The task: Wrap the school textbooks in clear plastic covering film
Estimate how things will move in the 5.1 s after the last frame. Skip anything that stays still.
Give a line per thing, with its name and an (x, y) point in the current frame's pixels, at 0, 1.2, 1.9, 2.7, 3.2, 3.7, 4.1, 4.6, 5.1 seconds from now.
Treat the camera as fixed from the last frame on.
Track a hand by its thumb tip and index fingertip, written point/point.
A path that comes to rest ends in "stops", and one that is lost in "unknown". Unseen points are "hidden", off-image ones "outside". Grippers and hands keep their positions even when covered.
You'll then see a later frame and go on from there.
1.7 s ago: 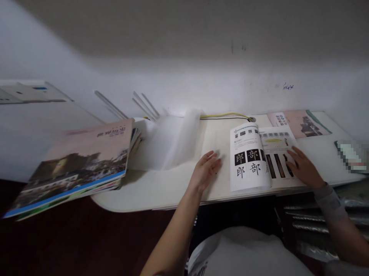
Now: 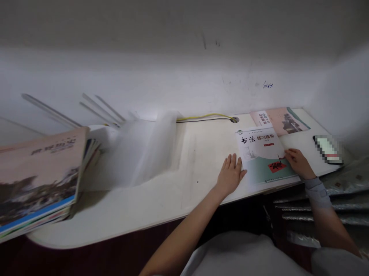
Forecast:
white and green calligraphy textbook: (266, 157) (261, 158) (255, 158) (252, 161) stops
clear plastic book cover: hidden (234, 162) (222, 163) (217, 166) (216, 167) stops
right hand: (286, 156)/(283, 152) (250, 166)/(245, 151) (227, 172)/(226, 160) (222, 174)/(218, 163) (222, 166)/(221, 155) (221, 166)/(220, 154) (219, 170)/(217, 159) (218, 146)/(215, 139) (218, 151)/(215, 142)

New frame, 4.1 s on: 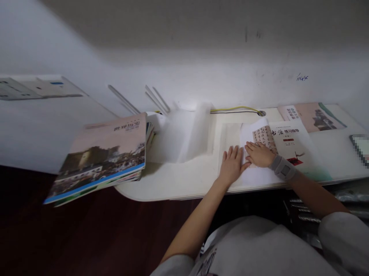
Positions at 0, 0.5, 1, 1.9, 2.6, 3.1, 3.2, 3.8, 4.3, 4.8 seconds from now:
clear plastic book cover: (245, 154) (247, 155) (245, 155) (246, 155) (252, 155) (258, 155) (260, 155) (264, 155) stops
left hand: (249, 164)/(242, 149) (249, 164)/(243, 152) (251, 164)/(242, 148) (251, 167)/(247, 157) (253, 175)/(249, 163) (260, 162)/(255, 147) (258, 162)/(253, 147) (256, 160)/(251, 146) (262, 161)/(255, 144) (260, 161)/(253, 144)
right hand: (247, 157)/(244, 147) (245, 136)/(242, 129) (245, 141)/(242, 132) (257, 134)/(259, 123) (261, 150)/(261, 136) (261, 150)/(261, 135) (261, 150)/(261, 135) (259, 152)/(259, 139) (260, 150)/(261, 138) (258, 153)/(258, 141)

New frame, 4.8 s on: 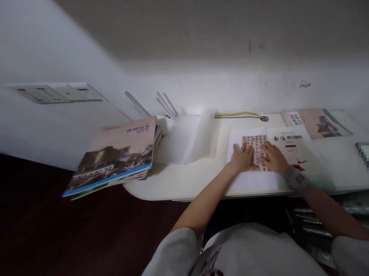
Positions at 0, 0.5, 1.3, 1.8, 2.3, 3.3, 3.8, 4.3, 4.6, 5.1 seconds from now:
white and green calligraphy textbook: (274, 160) (274, 160) (276, 157) (271, 159) (282, 156) stops
clear plastic book cover: (268, 161) (268, 161) (268, 158) (258, 158) (282, 156) (285, 156) stops
left hand: (261, 166)/(255, 149) (242, 157)/(235, 142) (232, 157)/(232, 144) unknown
right hand: (259, 158)/(260, 146) (256, 161)/(259, 146) (257, 162)/(259, 147) (274, 149)/(265, 142) (306, 148)/(287, 137) (312, 156)/(308, 141) (300, 129)/(292, 130) (287, 121)/(282, 120) (287, 125)/(287, 125) (290, 126)/(287, 123)

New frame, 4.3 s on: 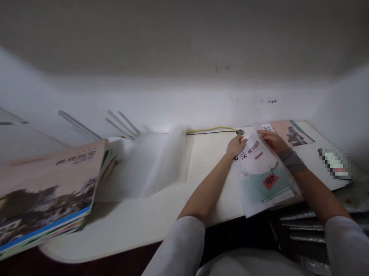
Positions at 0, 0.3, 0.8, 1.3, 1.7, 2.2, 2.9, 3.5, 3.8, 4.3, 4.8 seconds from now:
white and green calligraphy textbook: (262, 170) (263, 170) (263, 171) (263, 173) (262, 176) (262, 176) (263, 176) (263, 177) stops
clear plastic book cover: (265, 170) (265, 170) (264, 171) (264, 173) (263, 176) (263, 176) (264, 176) (264, 177) stops
left hand: (246, 140)/(244, 141) (246, 140)/(244, 141) (245, 139)/(242, 143) (246, 143)/(241, 143) (259, 173)/(251, 156) unknown
right hand: (260, 136)/(256, 135) (260, 140)/(261, 140) (264, 140)/(262, 137) (283, 176)/(277, 172) (285, 179)/(295, 182) (287, 176)/(293, 182) (298, 185)/(296, 188) (297, 176)/(293, 177) (287, 166)/(288, 174) (278, 166)/(278, 168) (285, 166)/(285, 162)

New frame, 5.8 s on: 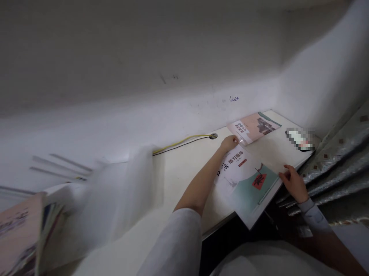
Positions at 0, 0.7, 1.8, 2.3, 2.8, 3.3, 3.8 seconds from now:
white and green calligraphy textbook: (247, 182) (224, 182) (223, 181) (224, 181) (223, 178) stops
clear plastic book cover: (247, 182) (224, 182) (223, 181) (224, 181) (223, 178) stops
left hand: (237, 143)/(237, 143) (186, 168)/(188, 168) (214, 170)/(209, 162) (194, 173)/(180, 171) (184, 170)/(173, 163) (181, 169)/(181, 171) (184, 167)/(180, 177)
right hand: (280, 174)/(283, 166) (242, 150)/(242, 151) (213, 168)/(213, 163) (232, 157)/(232, 149) (224, 157)/(223, 152) (233, 153)/(230, 149) (236, 141)/(243, 148)

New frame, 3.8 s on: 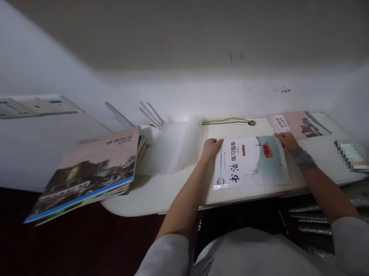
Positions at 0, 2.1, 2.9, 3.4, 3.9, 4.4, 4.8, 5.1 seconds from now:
white and green calligraphy textbook: (251, 162) (255, 164) (302, 119) (296, 123) (297, 123) (294, 127) (285, 130) (285, 130)
clear plastic book cover: (251, 162) (255, 164) (302, 119) (296, 123) (297, 123) (294, 127) (285, 130) (285, 130)
clear plastic book cover: (172, 146) (172, 146) (172, 146) (172, 146) (172, 146) (172, 146) (179, 147) (179, 149)
left hand: (223, 140)/(218, 147) (222, 170)/(219, 164) (284, 124)/(279, 121) unknown
right hand: (274, 134)/(278, 143) (269, 149)/(267, 142) (301, 153)/(299, 149) (307, 140)/(311, 132) (303, 139)/(308, 134) (293, 141)/(295, 131) (251, 158)/(246, 150) (248, 161)/(244, 153)

